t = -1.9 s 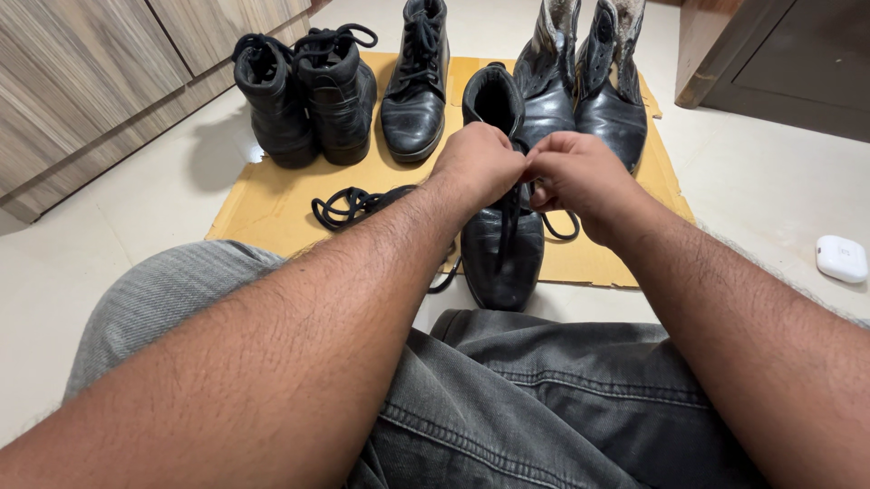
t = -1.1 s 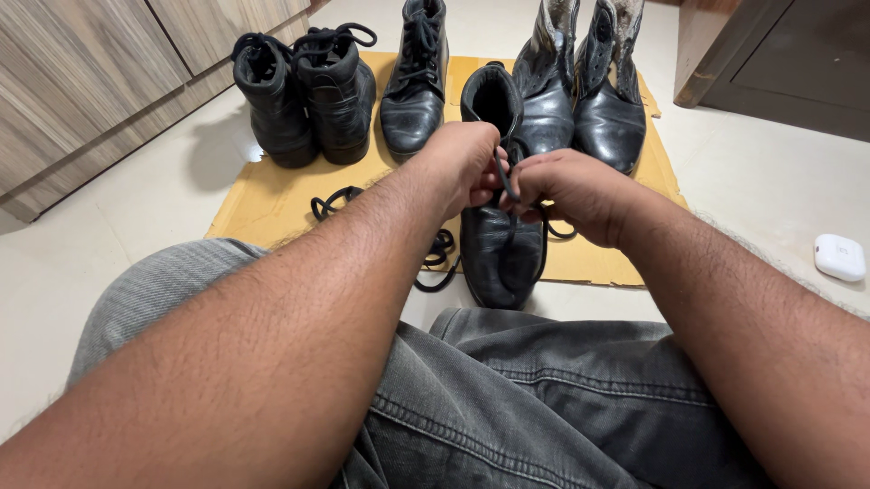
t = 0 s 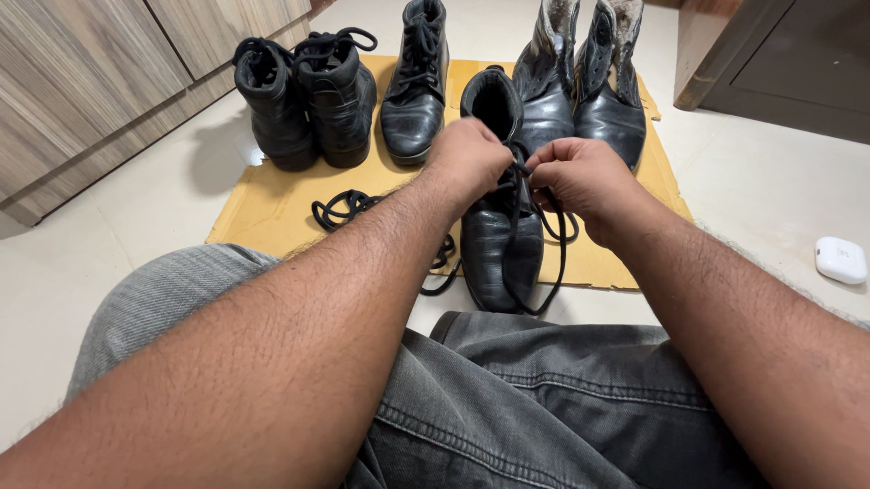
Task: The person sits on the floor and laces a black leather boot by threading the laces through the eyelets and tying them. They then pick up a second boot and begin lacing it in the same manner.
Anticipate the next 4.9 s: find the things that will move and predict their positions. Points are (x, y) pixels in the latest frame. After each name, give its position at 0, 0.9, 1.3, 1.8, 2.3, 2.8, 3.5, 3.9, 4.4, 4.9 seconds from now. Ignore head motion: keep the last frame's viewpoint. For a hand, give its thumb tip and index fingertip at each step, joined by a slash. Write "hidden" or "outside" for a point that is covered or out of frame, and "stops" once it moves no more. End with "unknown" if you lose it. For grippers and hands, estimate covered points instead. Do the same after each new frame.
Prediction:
black bootlace: (530, 201) (524, 202) (521, 201) (511, 194) (515, 195) (516, 183) (520, 193) (516, 185) (521, 181) (519, 189)
left hand: (505, 161)/(500, 161) (494, 183)/(493, 175) (508, 158)/(494, 172) (472, 116)/(468, 121) (488, 158)/(487, 153) (492, 166)/(498, 162) (502, 189)/(501, 187) (504, 149)/(500, 164) (512, 152)/(507, 156) (499, 126)/(493, 150)
right hand: (531, 179)/(529, 171) (528, 179)/(528, 144) (509, 194)/(492, 151) (505, 191)/(488, 159) (505, 200)/(487, 179) (511, 186)/(510, 139) (524, 162)/(504, 153) (519, 168)/(502, 168) (535, 138)/(527, 151) (522, 154)/(521, 161)

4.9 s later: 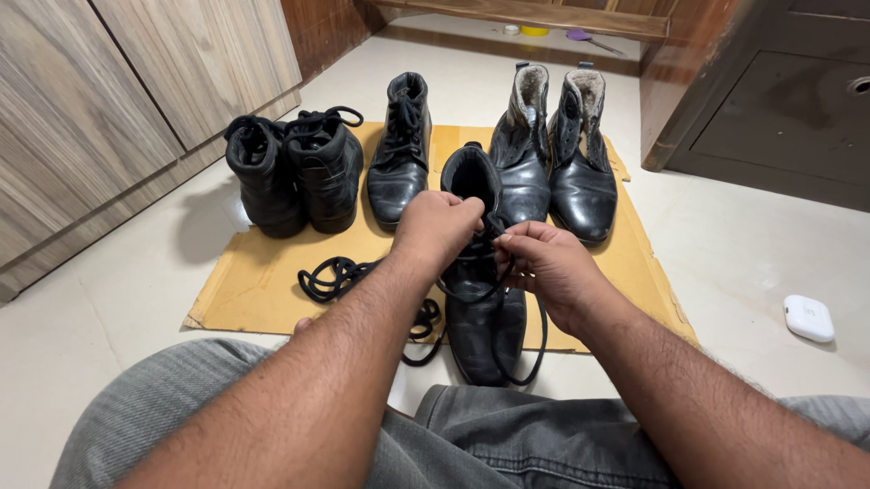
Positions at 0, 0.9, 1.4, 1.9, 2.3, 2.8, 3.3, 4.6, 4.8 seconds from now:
black bootlace: (503, 269) (508, 279) (497, 283) (493, 274) (493, 275) (494, 277) (494, 277) (478, 264) (479, 265)
left hand: (480, 210)/(476, 231) (509, 250)/(503, 259) (496, 226)/(491, 242) (501, 237)/(489, 251) (492, 249)/(479, 262) (481, 250)/(464, 224) (487, 252)/(481, 247) (469, 264)/(468, 275) (468, 255)/(467, 257)
right hand: (503, 237)/(503, 243) (513, 229)/(505, 244) (494, 261)/(496, 255) (507, 237)/(501, 249) (497, 246)/(496, 249) (493, 248)/(476, 231) (504, 236)/(491, 245) (485, 273)/(479, 253) (486, 270)/(493, 268)

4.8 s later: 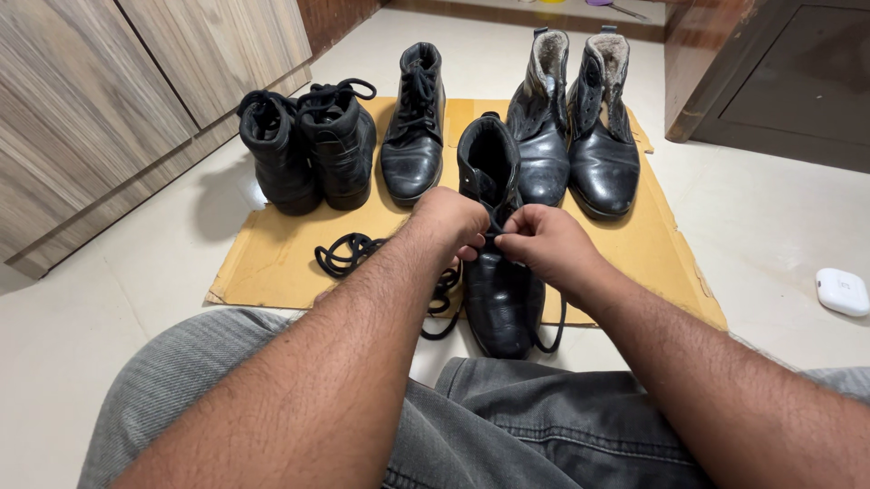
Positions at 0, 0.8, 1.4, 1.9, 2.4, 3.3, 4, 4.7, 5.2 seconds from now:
black bootlace: (492, 236) (534, 258) (524, 234) (531, 257) (531, 240) (529, 257) (529, 251) (529, 252) (542, 226)
left hand: (481, 227)/(480, 229) (543, 249)/(537, 247) (487, 194)/(492, 205) (540, 239)/(537, 243) (494, 205)/(499, 216) (513, 224)/(506, 232) (494, 235)/(492, 242) (496, 232)/(484, 246) (484, 201)/(473, 204)
right hand: (500, 241)/(507, 240) (521, 192)/(504, 205) (526, 217)/(519, 225) (528, 191)/(518, 210) (532, 225)/(526, 224) (523, 193)/(514, 217) (540, 223)/(533, 217) (529, 241)/(532, 235) (584, 206)/(580, 197)

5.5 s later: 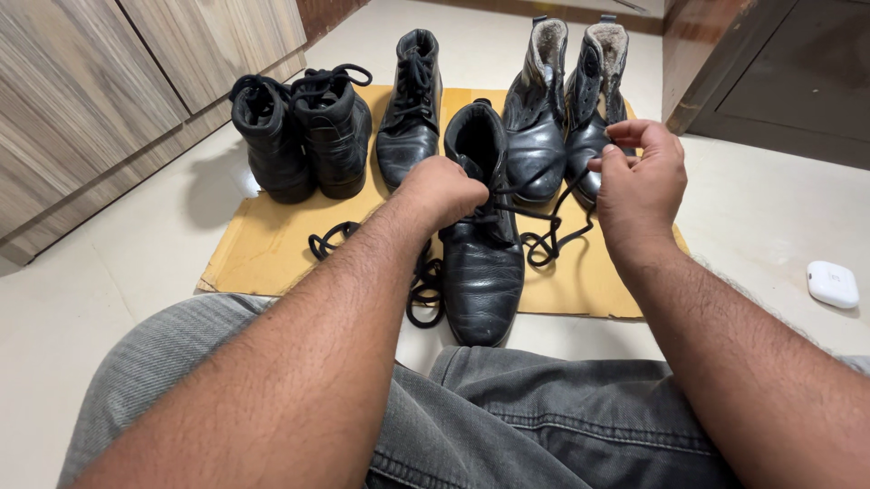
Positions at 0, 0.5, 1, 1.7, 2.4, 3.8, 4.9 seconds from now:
black bootlace: (541, 215) (522, 226) (487, 225) (484, 229) (498, 245) (477, 227) (462, 207)
left hand: (470, 202)/(461, 200) (469, 195)/(477, 202) (482, 219)/(486, 229) (488, 212)/(481, 219) (482, 216)/(481, 223) (483, 197)/(480, 212) (422, 170)/(421, 174)
right hand: (612, 153)/(610, 136) (563, 178)/(556, 149) (496, 225)/(489, 227) (498, 230)/(496, 233) (499, 225)/(501, 220) (471, 251)/(457, 250) (500, 245)/(485, 201)

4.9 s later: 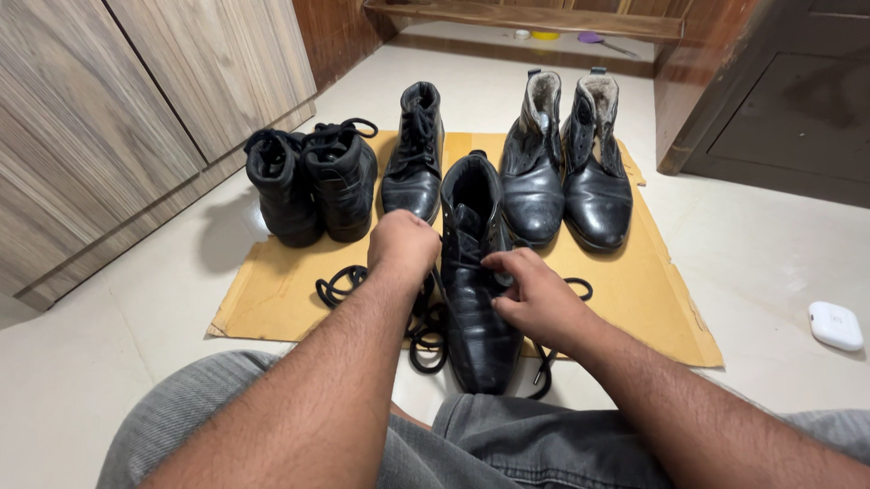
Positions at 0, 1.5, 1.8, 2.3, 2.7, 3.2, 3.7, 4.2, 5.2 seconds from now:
black bootlace: (462, 264) (475, 293) (483, 296) (488, 293) (506, 301) (502, 315) (503, 309) (526, 343) (519, 309)
left hand: (423, 230)/(423, 233) (461, 288)/(455, 301) (465, 298)/(457, 311) (473, 322)/(457, 330) (493, 347)/(483, 343) (496, 268)/(493, 288) (485, 276)/(485, 287) (536, 336)/(529, 334) (506, 273)/(507, 283)
right hand: (500, 301)/(484, 259) (485, 325)/(487, 315) (494, 323)/(497, 311) (503, 305)/(496, 291) (516, 293)/(519, 271) (514, 288)/(512, 287) (516, 272)/(512, 280) (513, 275)/(501, 287) (513, 276)/(509, 288)

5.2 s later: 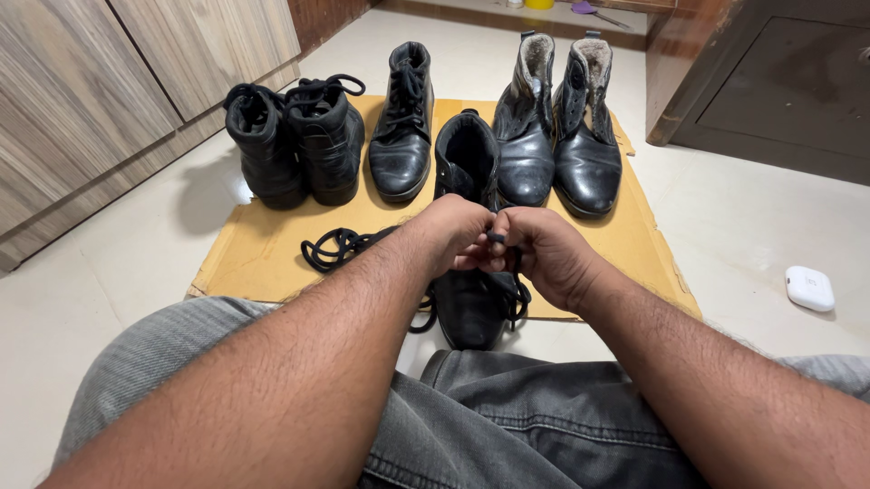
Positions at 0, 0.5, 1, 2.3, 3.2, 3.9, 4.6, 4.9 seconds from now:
black bootlace: (510, 261) (513, 262) (522, 277) (496, 268) (494, 257) (487, 269) (481, 285) (469, 275)
left hand: (497, 227)/(498, 237) (511, 236)/(513, 237) (508, 232)/(507, 239) (518, 238)/(508, 251) (484, 209)/(489, 213) (434, 223)/(426, 224) (481, 256)/(471, 260) (450, 213)/(440, 232)
right hand: (505, 226)/(501, 238) (510, 203)/(492, 235) (525, 223)/(520, 231) (519, 236)/(509, 242) (496, 219)/(490, 225) (492, 238)/(487, 221) (480, 232)/(464, 229) (486, 258)/(469, 249)

